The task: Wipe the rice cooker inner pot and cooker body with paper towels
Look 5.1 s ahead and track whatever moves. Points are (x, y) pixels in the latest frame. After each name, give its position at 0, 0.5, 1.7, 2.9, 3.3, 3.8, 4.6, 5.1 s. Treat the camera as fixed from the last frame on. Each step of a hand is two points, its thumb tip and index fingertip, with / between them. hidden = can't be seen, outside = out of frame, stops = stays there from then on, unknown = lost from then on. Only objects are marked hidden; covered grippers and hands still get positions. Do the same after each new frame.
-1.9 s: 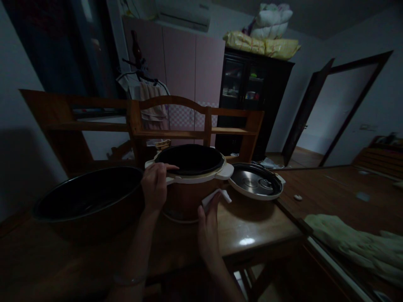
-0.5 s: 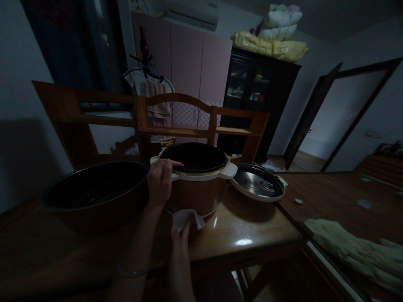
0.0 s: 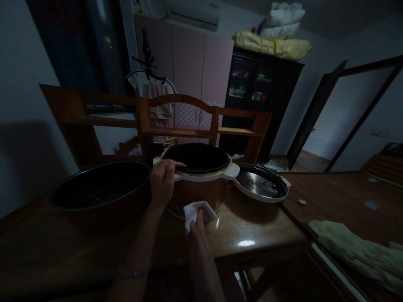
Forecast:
white paper towel: (198, 213) (215, 204) (185, 191) (201, 196) (189, 207) (208, 211) (212, 194) (202, 194)
right hand: (192, 218)/(198, 204) (202, 212)/(218, 200) (185, 218)/(182, 196) (192, 221)/(194, 200) (183, 235)/(187, 210) (196, 239)/(202, 213) (200, 221)/(204, 199) (192, 222)/(195, 198)

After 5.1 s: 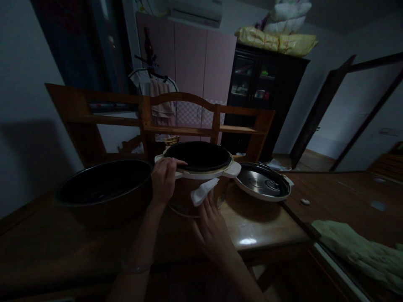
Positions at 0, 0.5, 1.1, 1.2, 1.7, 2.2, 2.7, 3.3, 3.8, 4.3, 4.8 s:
white paper towel: (203, 192) (173, 202) (178, 210) (181, 211) (206, 212) (222, 205) (221, 201) (225, 189) (221, 190) (186, 197) (213, 207)
right hand: (193, 220)/(196, 195) (175, 228)/(174, 204) (191, 229)/(181, 214) (193, 230)/(183, 214) (211, 228)/(210, 208) (215, 226)/(214, 209) (212, 221)/(214, 201) (210, 204)/(227, 186) (203, 207)/(220, 189) (178, 227)/(185, 203) (195, 229)/(208, 205)

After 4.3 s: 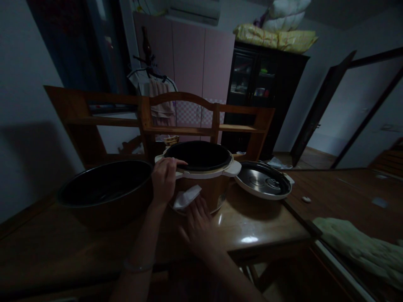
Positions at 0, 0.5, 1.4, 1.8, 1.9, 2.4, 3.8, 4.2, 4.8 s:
white paper towel: (187, 197) (214, 207) (190, 190) (176, 204) (179, 209) (205, 214) (241, 214) (238, 177) (229, 189)
right hand: (179, 226)/(185, 203) (196, 228)/(208, 205) (181, 219)/(187, 195) (179, 231)/(177, 208) (182, 233)/(179, 212) (197, 242)/(202, 218) (251, 212)/(243, 207) (236, 188)/(233, 180) (224, 203)/(229, 191)

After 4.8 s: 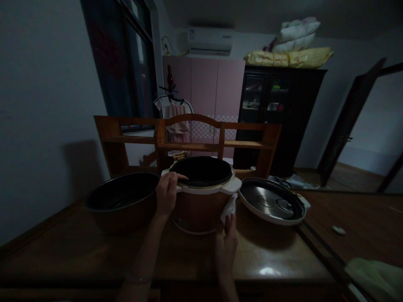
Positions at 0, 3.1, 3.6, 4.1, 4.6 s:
white paper towel: (230, 207) (234, 202) (216, 212) (202, 212) (202, 211)
right hand: (222, 222)/(230, 209) (227, 205)/(222, 200) (200, 216)/(212, 204) (189, 218)/(213, 208) (188, 217)/(212, 206)

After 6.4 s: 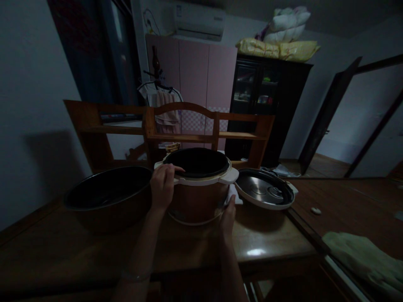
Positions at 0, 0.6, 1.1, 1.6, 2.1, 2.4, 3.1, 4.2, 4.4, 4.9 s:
white paper towel: (233, 195) (234, 191) (232, 194) (230, 197) (229, 198) (228, 199) (224, 201) (209, 199) (206, 199) (213, 201)

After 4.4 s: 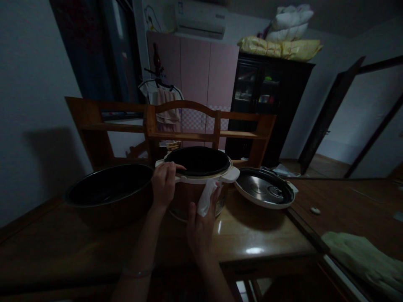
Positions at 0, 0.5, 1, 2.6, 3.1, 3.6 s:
white paper towel: (207, 197) (214, 199) (213, 197) hidden hidden (208, 206)

